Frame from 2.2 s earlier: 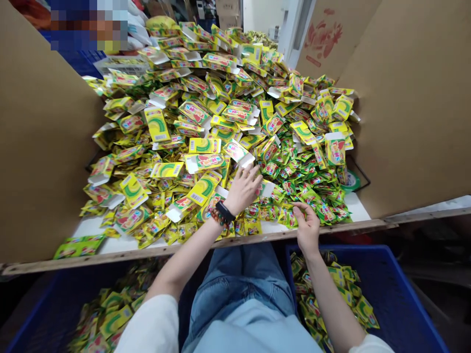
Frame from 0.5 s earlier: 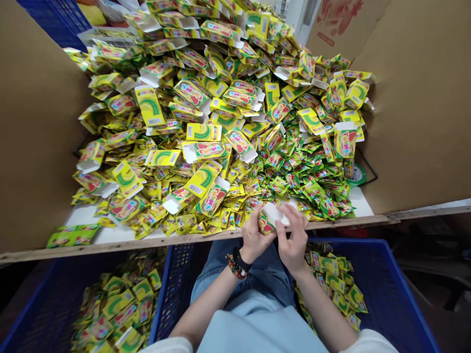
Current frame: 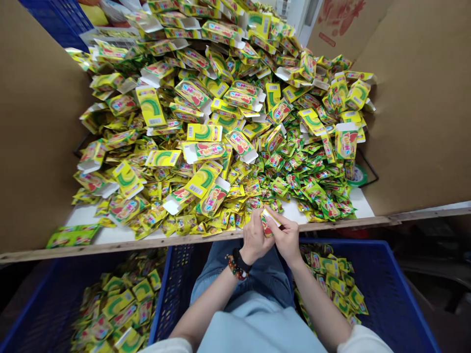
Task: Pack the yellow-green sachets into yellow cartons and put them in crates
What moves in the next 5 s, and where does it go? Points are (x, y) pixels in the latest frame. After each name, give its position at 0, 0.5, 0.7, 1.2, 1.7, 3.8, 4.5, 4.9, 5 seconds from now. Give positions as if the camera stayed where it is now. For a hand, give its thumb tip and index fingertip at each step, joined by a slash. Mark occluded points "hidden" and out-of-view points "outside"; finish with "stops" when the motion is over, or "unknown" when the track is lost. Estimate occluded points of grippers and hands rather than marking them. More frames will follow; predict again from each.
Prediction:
yellow carton: hidden hidden hidden hidden hidden (239, 200) (262, 223) (254, 219) (252, 217)
yellow-green sachets: hidden hidden hidden hidden (257, 196) (271, 223) (265, 216) hidden hidden
left hand: (272, 227)/(266, 209) (275, 232)/(268, 210) (249, 210)/(248, 200) (238, 194)/(242, 193) (246, 194)/(244, 194) (257, 205)/(239, 189) (265, 225)/(263, 206) (258, 217)/(251, 200) (255, 216)/(246, 200)
right hand: (266, 219)/(262, 210) (274, 231)/(267, 220) (296, 229)/(294, 226) (280, 191)/(278, 188) (267, 199)/(266, 198) (273, 224)/(268, 223) (270, 212)/(258, 214) (260, 209)/(256, 202) (259, 211)/(250, 208)

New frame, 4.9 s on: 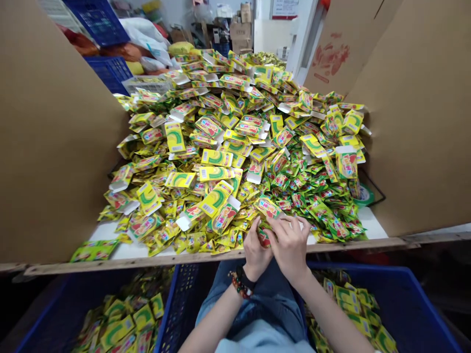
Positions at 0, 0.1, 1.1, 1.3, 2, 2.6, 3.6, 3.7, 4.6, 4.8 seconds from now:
yellow carton: (269, 209) (269, 209) (269, 209) (269, 209) (269, 209) (269, 209) (280, 221) (282, 227) (280, 242) (277, 242)
yellow-green sachets: hidden hidden hidden hidden hidden (278, 234) (307, 222) (305, 222) (284, 232) hidden
left hand: (267, 234)/(260, 218) (265, 234)/(256, 217) (275, 247)/(263, 227) (272, 245)/(266, 226) (258, 225)/(255, 217) (272, 229)/(274, 229) (277, 225)/(288, 209) (280, 235)/(285, 213) (286, 252)/(279, 229) (282, 249)/(275, 229)
right hand: (269, 226)/(265, 219) (268, 228)/(259, 225) (262, 245)/(257, 228) (267, 236)/(262, 226) (300, 237)/(299, 233) (279, 238)/(281, 229) (310, 223)/(312, 220) (308, 224)/(306, 220) (290, 238)/(285, 225) (287, 243)/(275, 242)

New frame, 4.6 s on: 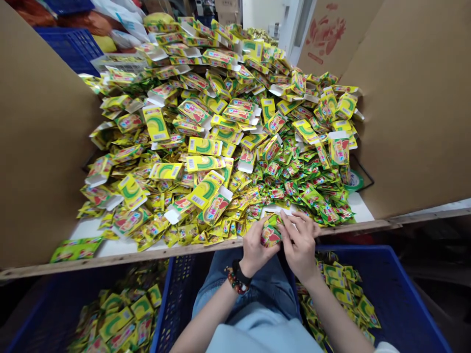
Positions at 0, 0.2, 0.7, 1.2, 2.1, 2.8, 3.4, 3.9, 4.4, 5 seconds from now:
yellow carton: (216, 207) (216, 207) (216, 207) (216, 207) (216, 207) (220, 205) (256, 222) (264, 236) (260, 233) (258, 234)
yellow-green sachets: hidden hidden hidden hidden (270, 214) (271, 214) (268, 211) (268, 225) hidden hidden
left hand: (277, 240)/(270, 219) (273, 237)/(266, 219) (272, 238)/(265, 225) (271, 236)/(263, 219) (251, 201)/(254, 201) (222, 213)/(212, 200) (252, 230)/(251, 210) (268, 239)/(263, 222) (266, 236)/(255, 221) (262, 237)/(254, 218)
right hand: (281, 227)/(276, 215) (278, 232)/(266, 232) (273, 229)/(266, 217) (265, 229)/(260, 220) (268, 213)/(268, 214) (271, 214)/(270, 208) (278, 214)/(271, 211) (273, 223)/(266, 220) (265, 227)/(268, 205) (256, 234)/(250, 222)

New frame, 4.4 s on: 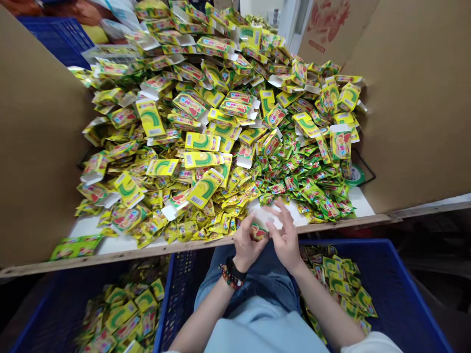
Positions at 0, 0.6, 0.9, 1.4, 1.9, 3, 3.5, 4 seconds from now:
left hand: (265, 231)/(255, 216) (262, 232)/(254, 213) (274, 244)/(266, 219) (236, 201)/(240, 200) (259, 215)/(263, 218) (263, 220)/(264, 223) (264, 219)/(259, 226) (257, 219)/(248, 203)
right hand: (265, 222)/(268, 200) (256, 229)/(249, 217) (271, 240)/(260, 229) (264, 198)/(267, 194) (262, 216)/(264, 208) (274, 207)/(273, 209) (266, 211)/(269, 206) (265, 217)/(265, 212)

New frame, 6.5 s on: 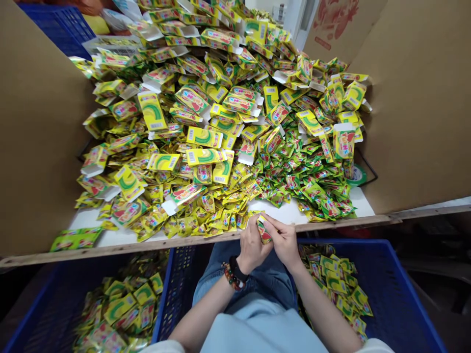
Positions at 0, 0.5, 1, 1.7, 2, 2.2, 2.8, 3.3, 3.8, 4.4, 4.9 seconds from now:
yellow carton: (263, 229) (288, 249) hidden hidden hidden hidden hidden hidden hidden hidden hidden
yellow carton: (204, 156) (204, 156) (204, 156) (204, 156) (202, 156) (197, 153) (262, 216) (266, 226) (260, 224) (260, 225) (308, 243)
yellow-green sachets: hidden hidden (266, 196) (266, 213) (275, 214) (277, 213) (275, 204) (269, 215) hidden hidden hidden
left hand: (270, 235)/(261, 214) (277, 237)/(270, 214) (252, 194)/(253, 196) (269, 215)/(266, 214) (225, 175)/(229, 168) (208, 160)/(212, 155) (264, 221)/(261, 202) (273, 229)/(265, 212) (269, 231)/(259, 214) (266, 228)/(262, 213) (266, 227)/(260, 211)
right hand: (264, 223)/(258, 216) (286, 237)/(278, 235) (269, 200)/(272, 201) (264, 219)/(264, 203) (276, 214)/(275, 211) (281, 212)/(280, 206) (281, 204)/(276, 203) (275, 215)/(265, 209) (268, 221)/(269, 203) (260, 226)/(256, 214) (296, 241)/(290, 229)

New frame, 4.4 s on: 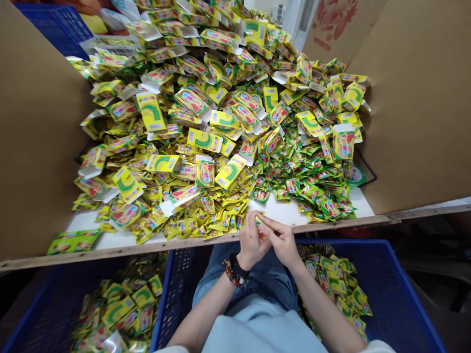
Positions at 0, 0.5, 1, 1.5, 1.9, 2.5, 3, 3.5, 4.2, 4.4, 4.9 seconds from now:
yellow carton: (261, 227) (308, 244) hidden hidden hidden hidden hidden hidden hidden hidden hidden
yellow carton: (230, 172) (230, 172) (230, 172) (230, 172) (230, 172) (261, 203) (265, 224) (264, 228) stops
yellow-green sachets: hidden hidden hidden (260, 205) (260, 209) (291, 201) (276, 213) (268, 218) hidden hidden hidden
left hand: (266, 229)/(262, 214) (266, 229)/(260, 213) (241, 205)/(242, 210) (251, 204)/(246, 207) (249, 194)/(248, 196) (262, 208)/(255, 186) (266, 231)/(265, 209) (267, 237)/(264, 214) (269, 235)/(265, 214) (270, 232)/(262, 214) (266, 231)/(261, 213)
right hand: (260, 227)/(256, 216) (296, 242)/(290, 230) (262, 198)/(255, 193) (269, 201)/(272, 205) (265, 206)/(266, 201) (295, 198)/(296, 195) (281, 206)/(276, 206) (275, 216)/(267, 217) (272, 219)/(264, 208) (266, 227)/(255, 215) (261, 228)/(256, 217)

